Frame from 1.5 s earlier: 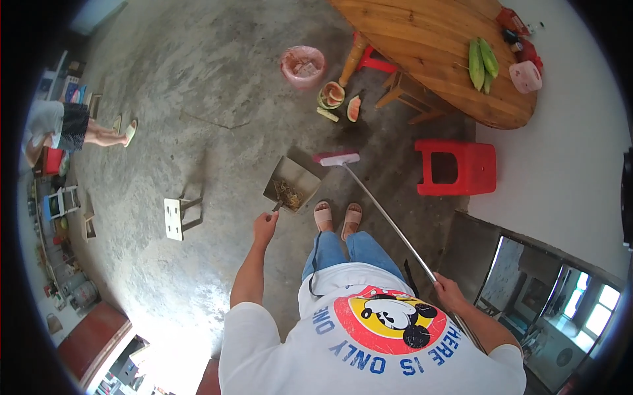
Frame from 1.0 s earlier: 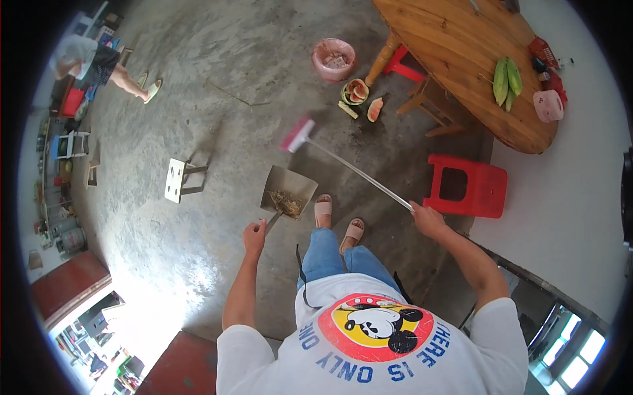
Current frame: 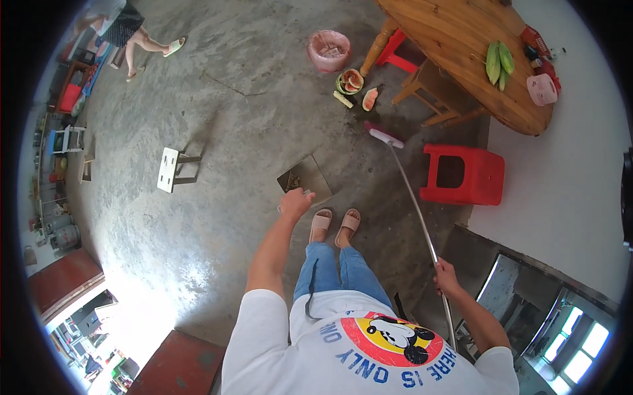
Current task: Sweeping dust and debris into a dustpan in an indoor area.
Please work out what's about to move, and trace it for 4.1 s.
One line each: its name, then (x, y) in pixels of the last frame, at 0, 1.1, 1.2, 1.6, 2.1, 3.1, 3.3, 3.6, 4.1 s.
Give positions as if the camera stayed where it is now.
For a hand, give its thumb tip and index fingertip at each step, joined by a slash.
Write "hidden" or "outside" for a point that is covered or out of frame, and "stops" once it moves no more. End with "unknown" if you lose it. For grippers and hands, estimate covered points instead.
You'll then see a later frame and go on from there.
long-handled metal dustpan: (304, 180) (281, 179) (278, 179) (287, 178) (285, 187) (237, 145) (227, 140) (219, 115) (215, 69)
metal broom handle: (427, 237) (352, 245) (347, 251) (377, 229) (359, 213) (318, 51) (311, 31) (314, 9) outside
pink and white broom head: (385, 136) (304, 172) (286, 172) (306, 151) (279, 178) (263, 38) (268, 28) (274, 12) outside
left hand: (313, 195)/(301, 197) (300, 195)/(288, 196) (300, 195)/(288, 195) (291, 199)/(282, 202) (292, 198)/(285, 204) (216, 156)/(210, 159) (206, 140)/(200, 143) (191, 117)/(188, 119) (181, 68)/(178, 70)
right hand: (437, 265)/(433, 262) (397, 293)/(389, 295) (399, 302)/(389, 305) (431, 286)/(422, 284) (423, 240)/(417, 243) (356, 91)/(351, 88) (341, 65)/(338, 63) (324, 24)/(322, 22) (325, 2)/outside

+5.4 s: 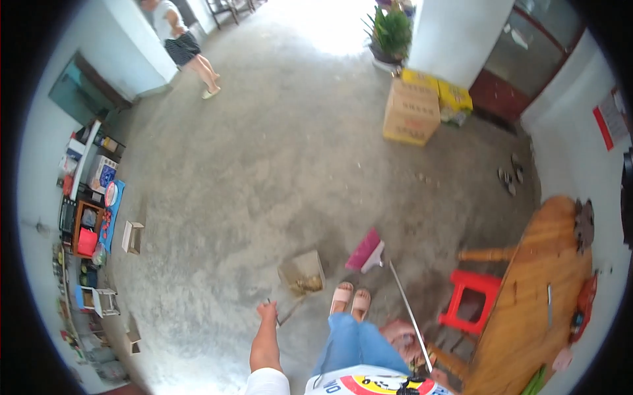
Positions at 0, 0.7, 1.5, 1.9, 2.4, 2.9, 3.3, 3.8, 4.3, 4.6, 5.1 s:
metal broom handle: (412, 318) (396, 298) (402, 331) (396, 331) (400, 337) (398, 335) (393, 327) (392, 314) (411, 322) (409, 329) (408, 339)
pink and white broom head: (367, 252) (367, 252) (367, 252) (367, 252) (370, 229) (360, 215) (350, 208) (339, 189) (354, 160) (377, 152) (356, 160)
left hand: (276, 302)/(270, 305) (298, 295)/(293, 298) (376, 271)/(372, 276) (380, 262)/(375, 266) (374, 251)/(375, 255) (370, 232)/(374, 238) (364, 226)/(369, 231) (357, 214)/(366, 218) (371, 202)/(373, 207) (382, 200)/(382, 204) (366, 198)/(364, 200)
right hand: (430, 372)/(430, 376) (399, 338)/(403, 341) outside outside outside outside outside outside outside outside outside

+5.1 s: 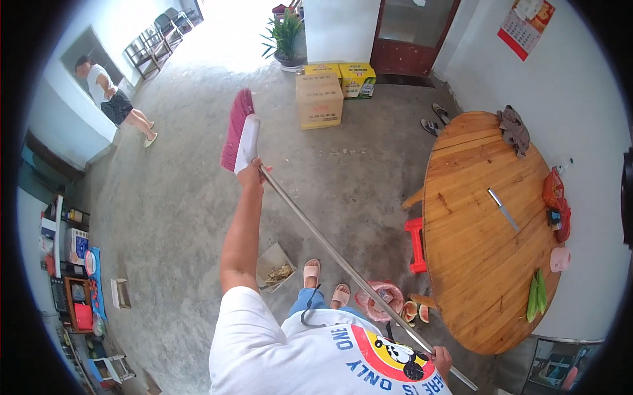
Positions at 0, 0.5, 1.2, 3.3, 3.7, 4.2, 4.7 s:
long-handled metal dustpan: (275, 268) (275, 268) (275, 268) (270, 265) (258, 263) (238, 245) (227, 194)
metal broom handle: (356, 276) (327, 251) (351, 285) (341, 257) (322, 209) (292, 140) (286, 109)
pink and white broom head: (241, 133) (248, 147) (220, 159) (294, 200) (271, 148) (248, 95) (250, 78)
left hand: (259, 158)/(259, 161) (264, 167)/(260, 166) (250, 182)/(253, 190) (247, 284)/(245, 287) (232, 283)/(230, 288) (210, 253)/(210, 259) (199, 194)/(199, 197)
right hand: (425, 355)/(433, 356) (417, 339)/(424, 338) (446, 352)/(453, 356) (391, 316)/(393, 321) (341, 232)/(341, 237) (307, 153)/(307, 156) (297, 116)/(297, 119)

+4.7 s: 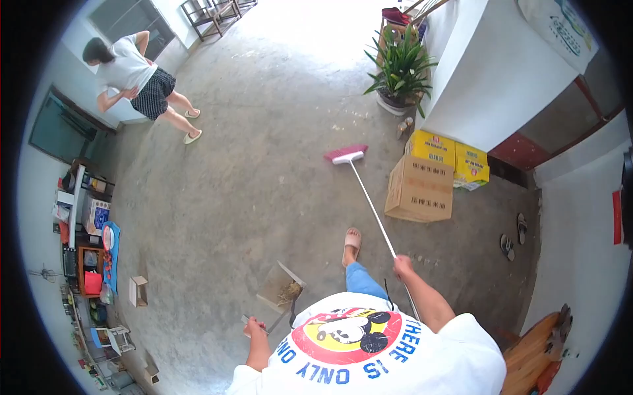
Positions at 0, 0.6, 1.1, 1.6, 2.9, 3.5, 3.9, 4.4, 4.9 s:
long-handled metal dustpan: (281, 288) (294, 198) (291, 169) (289, 181) (309, 189) (262, 175) (253, 169) (250, 152) (231, 138)
metal broom handle: (386, 237) (399, 185) (388, 108) (350, 87) (314, 38) (249, 87) (282, 27) (290, 14) (265, 42)
pink and white broom head: (346, 154) (365, 127) (323, 61) (266, 117) (260, 89) (208, 152) (243, 87) (240, 61) (210, 72)
left hand: (255, 319)/(254, 322) (258, 229)/(257, 233) (270, 193)/(267, 197) (295, 207)/(296, 211) (318, 203)/(321, 202) (271, 187)/(274, 186) (250, 175)/(254, 174) (232, 160)/(235, 161) (207, 144)/(207, 145)
right hand: (396, 257)/(395, 264) (429, 234)/(430, 239) (411, 122)/(411, 126) (378, 74)/(380, 75) (338, 10)/(334, 12) (258, 68)/(258, 71) (292, 7)/(294, 8) outside (274, 34)/(275, 35)

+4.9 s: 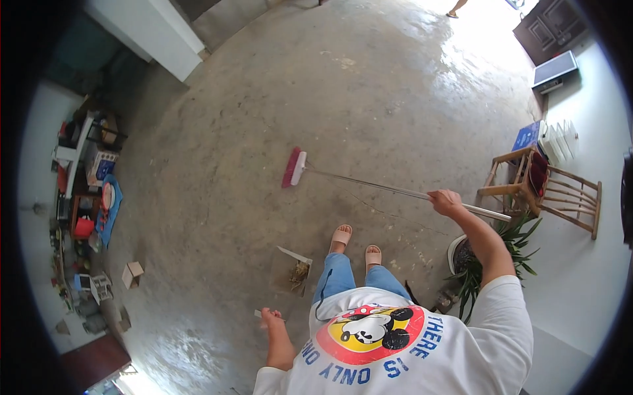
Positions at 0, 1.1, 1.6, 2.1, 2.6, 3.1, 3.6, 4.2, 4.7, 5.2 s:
long-handled metal dustpan: (292, 272) (306, 218) (333, 200) (343, 189) (370, 183) (407, 167) (422, 150) (423, 138) (413, 132) (428, 125)
metal broom handle: (410, 194) (367, 324) (421, 253) (441, 280) (496, 213) (506, 236) (525, 160) (500, 196) (521, 144) (533, 156)
pink and white broom head: (295, 168) (397, 265) (457, 191) (468, 203) (506, 153) (516, 174) (523, 111) (501, 140) (522, 96) (528, 111)
left hand: (267, 309)/(268, 313) (266, 228)/(265, 231) (300, 197)/(297, 199) (333, 179)/(330, 180) (372, 170)/(371, 172) (419, 142)/(418, 144) (437, 127)/(435, 128) (442, 114)/(440, 116) (438, 104)/(437, 105) (450, 102)/(450, 105)
right hand: (433, 200)/(431, 195) outside/(337, 394) (398, 296)/(397, 296) (410, 351)/(412, 348) (489, 255)/(487, 257) (501, 289)/(499, 288) (529, 202)/(527, 205) (506, 257)/(502, 262) (524, 183)/(522, 184) (542, 193)/(540, 196)

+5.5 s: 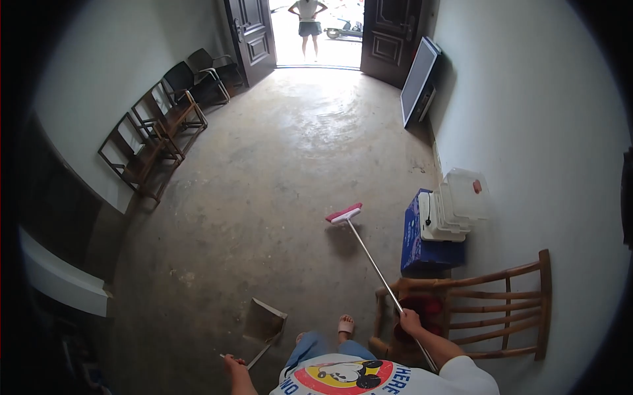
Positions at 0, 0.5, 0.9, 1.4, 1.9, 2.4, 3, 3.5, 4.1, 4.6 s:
long-handled metal dustpan: (264, 322) (281, 340) (292, 351) (293, 347) (287, 336) (285, 332) (282, 332) (282, 332) (282, 332) hidden
metal broom handle: (390, 291) (347, 266) (300, 248) (305, 197) (318, 171) (269, 249) (238, 236) (234, 219) (262, 163) (203, 207)
pink and white broom head: (344, 213) (262, 252) (227, 301) (250, 269) (255, 239) (200, 293) (180, 269) (180, 249) (212, 183) (156, 238)
left hand: (229, 356)/(231, 360) (260, 360)/(263, 362) (276, 369)/(279, 372) (282, 369)/(285, 370) (279, 352)/(283, 355) (277, 342)/(280, 343) (255, 303)/(240, 308) (243, 240)/(243, 247) (276, 180)/(277, 184) (206, 238)/(203, 246)
right hand: (402, 313)/(402, 316) (416, 272)/(415, 268) (322, 227)/(324, 226) (322, 172)/(325, 170) (342, 138)/(346, 138) (289, 234)/(293, 232) (244, 204)/(248, 219) (224, 174)/(231, 179) (241, 115)/(259, 125) (195, 160)/(199, 171)

